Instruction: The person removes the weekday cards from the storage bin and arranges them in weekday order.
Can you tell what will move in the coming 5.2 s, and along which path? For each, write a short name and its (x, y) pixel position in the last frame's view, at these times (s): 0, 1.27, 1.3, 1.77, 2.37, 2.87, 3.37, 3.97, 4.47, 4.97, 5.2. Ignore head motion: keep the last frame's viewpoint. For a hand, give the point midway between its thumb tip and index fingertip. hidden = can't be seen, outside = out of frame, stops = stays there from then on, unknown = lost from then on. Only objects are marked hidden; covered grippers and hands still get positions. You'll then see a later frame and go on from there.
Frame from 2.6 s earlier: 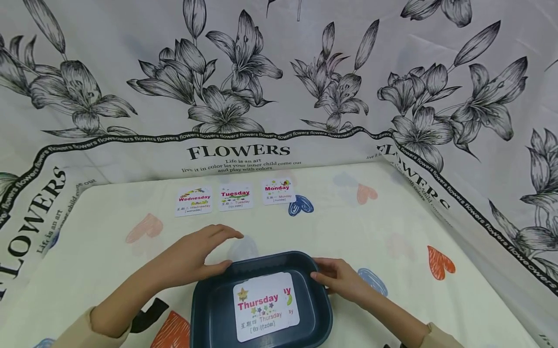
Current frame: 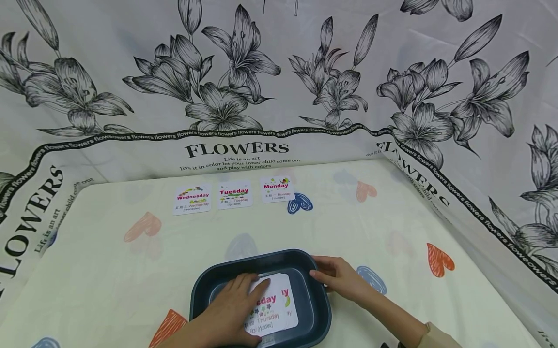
Thursday flashcard: (261, 307) (253, 299) (252, 297) (238, 283) (231, 251) (262, 213) (275, 211) (286, 220) stops
left hand: (262, 316) (251, 307) (250, 306) (237, 292) (227, 257) (256, 218) (272, 212) (283, 225) (283, 222) (284, 218) (281, 214)

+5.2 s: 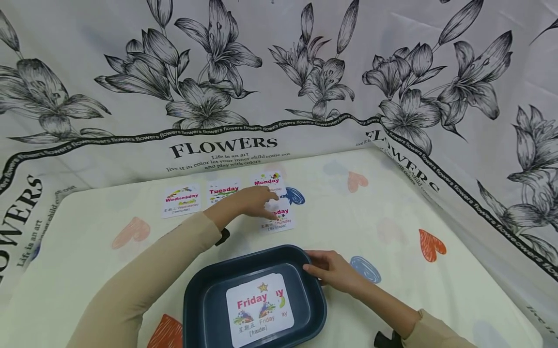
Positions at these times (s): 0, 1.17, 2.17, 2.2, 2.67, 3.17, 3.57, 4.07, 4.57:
left hand: (272, 210) (227, 242) (239, 303) (240, 305) (253, 319) (261, 324) stops

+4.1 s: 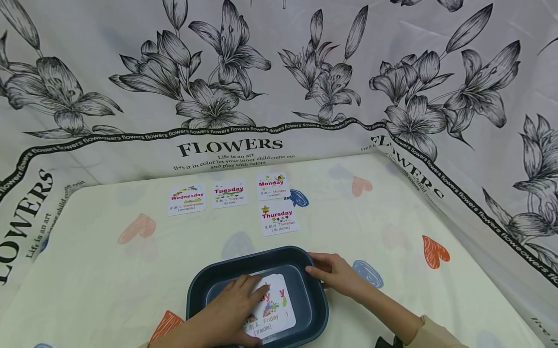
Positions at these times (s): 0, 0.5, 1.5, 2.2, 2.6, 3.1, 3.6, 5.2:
Friday flashcard: (259, 309) (258, 312) (255, 307) (234, 271) (229, 246) (228, 224) stops
left hand: (262, 320) (260, 322) (256, 315) (234, 279) (227, 253) (225, 230) (229, 229) (230, 228)

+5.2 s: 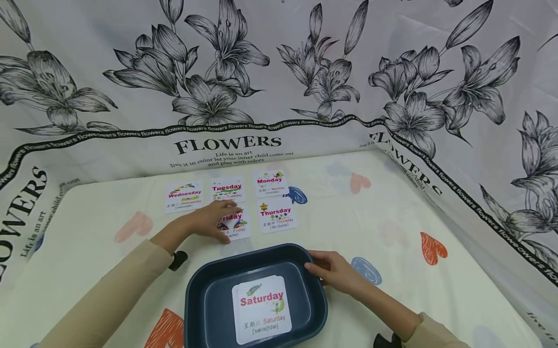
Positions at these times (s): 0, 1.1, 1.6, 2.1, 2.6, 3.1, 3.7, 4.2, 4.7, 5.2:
left hand: (229, 227) (225, 233) (205, 250) (228, 285) (245, 301) (260, 315) (268, 317) stops

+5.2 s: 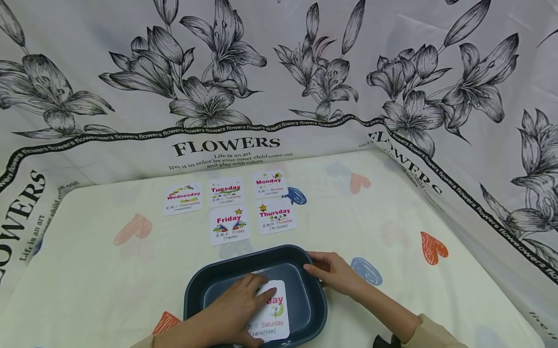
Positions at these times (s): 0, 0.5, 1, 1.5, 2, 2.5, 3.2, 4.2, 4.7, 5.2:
left hand: (268, 322) (267, 325) (266, 323) (265, 327) (268, 330) (260, 327) (258, 321) (256, 319) (256, 323) (257, 327)

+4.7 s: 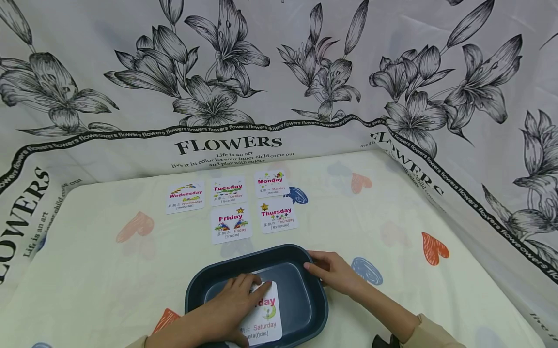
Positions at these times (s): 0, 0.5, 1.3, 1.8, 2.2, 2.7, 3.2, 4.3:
Saturday flashcard: (257, 313) (257, 314) (257, 313) (255, 312) (246, 286) (223, 258) (177, 241) (186, 231)
left hand: (257, 320) (258, 325) (260, 322) (260, 323) (243, 294) (217, 264) (173, 248) (181, 235)

